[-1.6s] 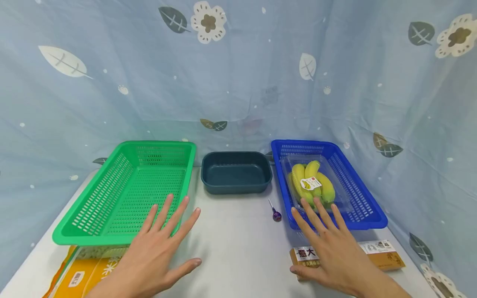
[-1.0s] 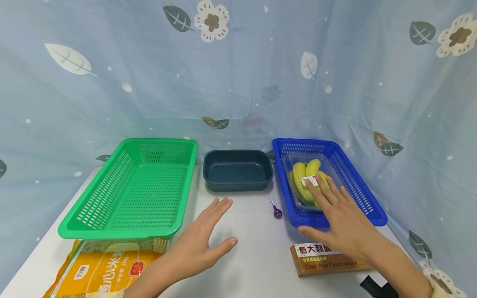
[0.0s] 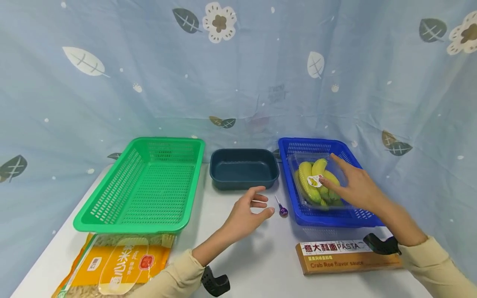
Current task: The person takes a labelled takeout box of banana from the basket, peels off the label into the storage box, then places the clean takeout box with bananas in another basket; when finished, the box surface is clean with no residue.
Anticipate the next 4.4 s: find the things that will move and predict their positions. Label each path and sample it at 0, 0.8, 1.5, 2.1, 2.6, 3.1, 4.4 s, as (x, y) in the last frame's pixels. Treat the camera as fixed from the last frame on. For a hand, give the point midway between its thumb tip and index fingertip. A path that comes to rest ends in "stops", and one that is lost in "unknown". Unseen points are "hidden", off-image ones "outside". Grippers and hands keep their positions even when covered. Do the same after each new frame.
clear plastic box of bananas: (320, 182) (320, 182) (320, 182) (318, 181) (322, 173) (328, 164) (292, 158)
white banana label sticker: (315, 180) (315, 180) (317, 179) (315, 179) (317, 174) (321, 165) (282, 156)
left hand: (269, 200) (287, 198) (295, 197) (296, 198) (296, 199) (293, 194) (265, 165)
right hand: (327, 167) (328, 152) (332, 154) (331, 157) (340, 148) (355, 134) (337, 133)

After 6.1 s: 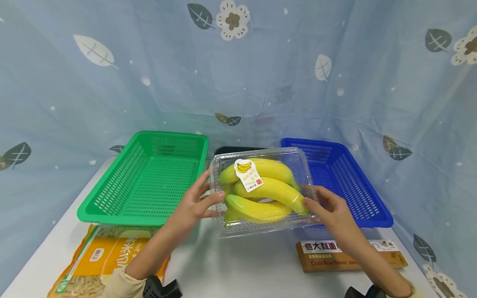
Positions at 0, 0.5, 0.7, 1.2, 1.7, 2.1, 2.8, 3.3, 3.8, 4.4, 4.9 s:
clear plastic box of bananas: (262, 191) (257, 205) (254, 209) (245, 212) stops
white banana label sticker: (248, 175) (242, 191) (240, 195) (235, 198) (235, 193) (236, 192) (235, 194) stops
left hand: (217, 180) (218, 198) (215, 203) (211, 202) (210, 205) stops
right hand: (303, 195) (297, 202) (291, 205) (280, 211) (279, 209) (275, 209) (240, 186) (227, 189) (223, 189) (232, 191) (226, 192)

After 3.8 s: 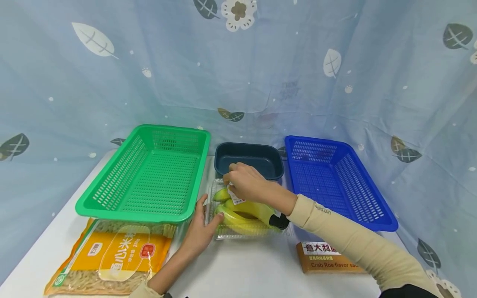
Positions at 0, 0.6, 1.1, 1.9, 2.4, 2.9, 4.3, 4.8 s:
white banana label sticker: (236, 195) (236, 197) (235, 195) (237, 197) (245, 190) (259, 186) (257, 162) (254, 166)
right hand: (225, 187) (233, 190) (228, 190) (233, 189) (244, 185) (261, 181) (253, 156) (250, 160)

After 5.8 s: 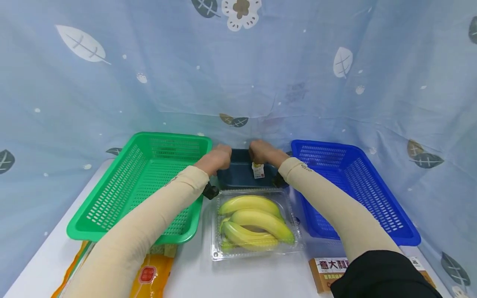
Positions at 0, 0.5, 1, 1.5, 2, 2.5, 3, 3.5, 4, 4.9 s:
clear plastic box of bananas: (253, 223) (253, 223) (253, 223) (253, 223) (253, 223) (253, 223) (253, 223) (255, 222) (257, 225) (265, 254)
left hand: (224, 164) (223, 163) (226, 163) (230, 158) (232, 171) (229, 206) (220, 247) (216, 217) (219, 213) (220, 247)
right hand: (254, 162) (254, 159) (258, 162) (263, 170) (278, 179) (291, 211) (301, 243) (304, 246) (303, 237) (323, 258)

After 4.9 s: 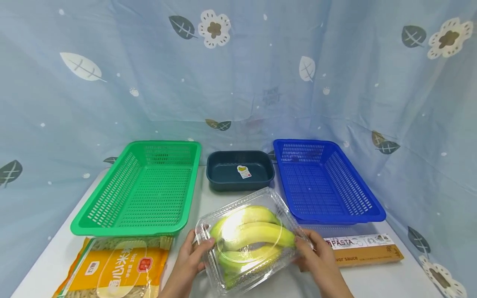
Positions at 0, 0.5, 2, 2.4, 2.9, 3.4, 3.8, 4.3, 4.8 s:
clear plastic box of bananas: (250, 240) (246, 235) (177, 184) (156, 178) (143, 172) (144, 174) (149, 177) (150, 181) (154, 183)
left hand: (206, 233) (200, 235) (121, 210) (110, 200) (100, 190) (94, 191) (112, 188) (110, 192) (115, 192)
right hand: (295, 236) (293, 221) (218, 152) (197, 143) (179, 138) (173, 144) (173, 152) (172, 158) (172, 161)

